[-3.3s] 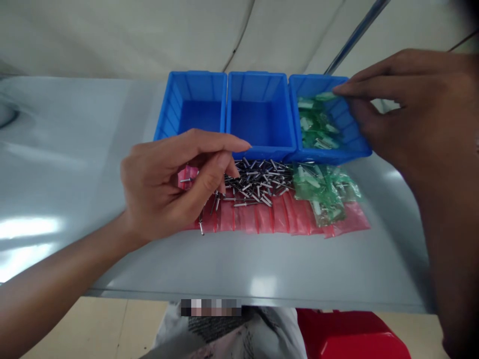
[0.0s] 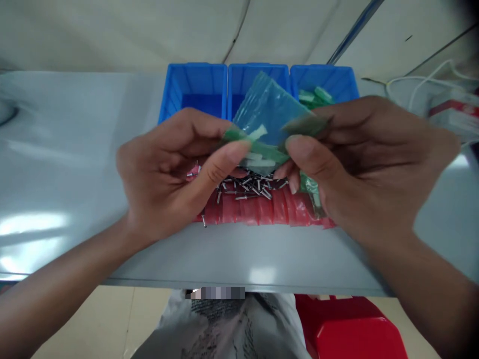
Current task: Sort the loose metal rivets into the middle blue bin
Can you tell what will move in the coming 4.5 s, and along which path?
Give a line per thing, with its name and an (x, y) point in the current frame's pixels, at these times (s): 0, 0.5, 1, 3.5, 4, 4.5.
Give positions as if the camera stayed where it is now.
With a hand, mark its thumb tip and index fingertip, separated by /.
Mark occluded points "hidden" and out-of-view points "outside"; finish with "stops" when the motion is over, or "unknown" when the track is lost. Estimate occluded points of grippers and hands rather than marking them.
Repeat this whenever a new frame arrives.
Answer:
green plastic bag of screws and anchors: (268, 125) (246, 108) (338, 107) hidden hidden hidden
green plastic bag of screws and anchors: hidden hidden hidden hidden (234, 109) (370, 39)
left hand: (241, 146)/(251, 133) (230, 130)/(238, 120) (202, 101)/(199, 84) (235, 129)/(239, 84) (239, 130)/(233, 142) (219, 108)/(234, 80)
right hand: (290, 140)/(299, 127) (278, 154)/(259, 129) (341, 106)/(348, 78) unknown

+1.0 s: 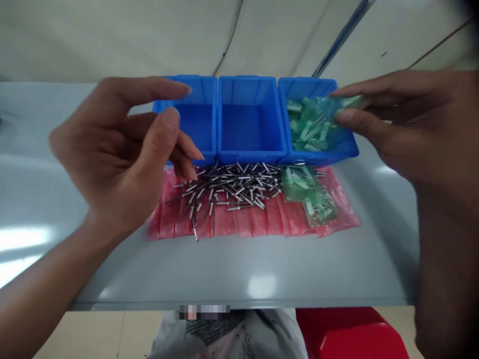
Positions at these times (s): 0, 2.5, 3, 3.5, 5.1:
green plastic bag of screws and anchors: hidden hidden (221, 121) (347, 57) (309, 96)
green plastic bag of screws and anchors: (320, 207) (320, 207) (320, 207) (320, 207) (296, 148)
left hand: (188, 114)/(185, 97) (221, 141)/(224, 98) (225, 142)/(220, 154) (203, 121)/(218, 94) (227, 181)/(274, 142)

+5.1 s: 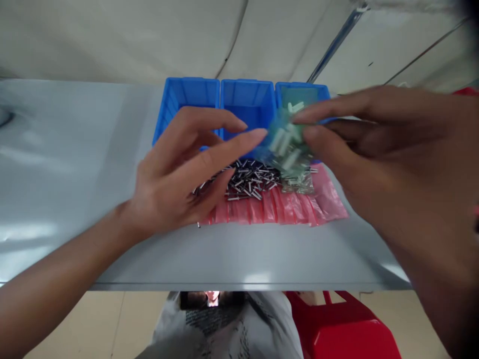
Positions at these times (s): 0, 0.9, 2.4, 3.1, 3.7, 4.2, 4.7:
green plastic bag of screws and anchors: (288, 143) (256, 148) (252, 150) (287, 114) (302, 99) (294, 104) (294, 104)
green plastic bag of screws and anchors: (297, 182) (297, 182) (297, 182) (297, 182) (297, 182) (289, 176) (270, 139)
left hand: (229, 173)/(270, 136) (224, 160)/(249, 142) (215, 146)/(246, 122) (225, 154)/(255, 126) (220, 157)/(257, 136) (220, 158)/(252, 142) (207, 165)/(253, 131)
right hand: (315, 136)/(301, 122) (280, 145)/(276, 125) (267, 153)/(263, 149) unknown

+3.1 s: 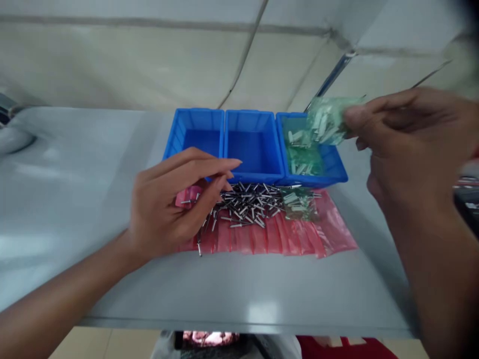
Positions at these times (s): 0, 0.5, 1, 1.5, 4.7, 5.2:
green plastic bag of screws and anchors: (285, 149) (299, 132) (291, 145) (291, 145) (291, 145) hidden
green plastic bag of screws and anchors: (298, 204) (298, 204) (293, 202) (273, 169) (245, 200) (300, 156)
left hand: (227, 184)/(255, 164) (221, 187)/(257, 173) (222, 187)/(252, 177) (209, 192)/(253, 170) (219, 193)/(257, 182) unknown

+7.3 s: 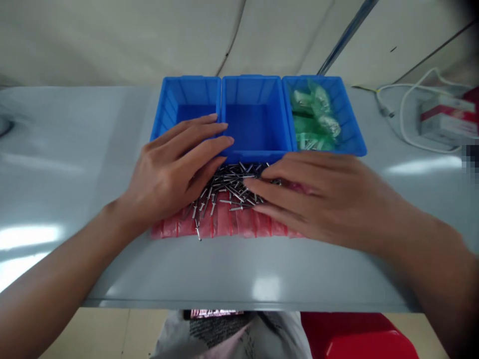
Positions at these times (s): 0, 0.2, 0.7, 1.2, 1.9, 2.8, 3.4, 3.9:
silver metal rivet: hidden hidden (273, 166) (246, 175) (250, 128) (250, 128) hidden hidden
silver metal rivet: hidden hidden hidden hidden hidden (251, 178) (255, 147) (255, 125)
left hand: (219, 164)/(238, 146) (211, 162)/(234, 144) (230, 192)/(243, 171) (223, 180)/(231, 173) (211, 165)/(220, 152) (225, 183)/(232, 176) (199, 176)/(244, 173) (196, 175)/(237, 163)
right hand: (264, 197)/(253, 188) (255, 201)/(249, 196) (280, 171)/(269, 171) (274, 172)/(251, 177) (253, 197)/(240, 200) (267, 177)/(272, 175) (285, 157)/(284, 141) (255, 194)/(241, 191)

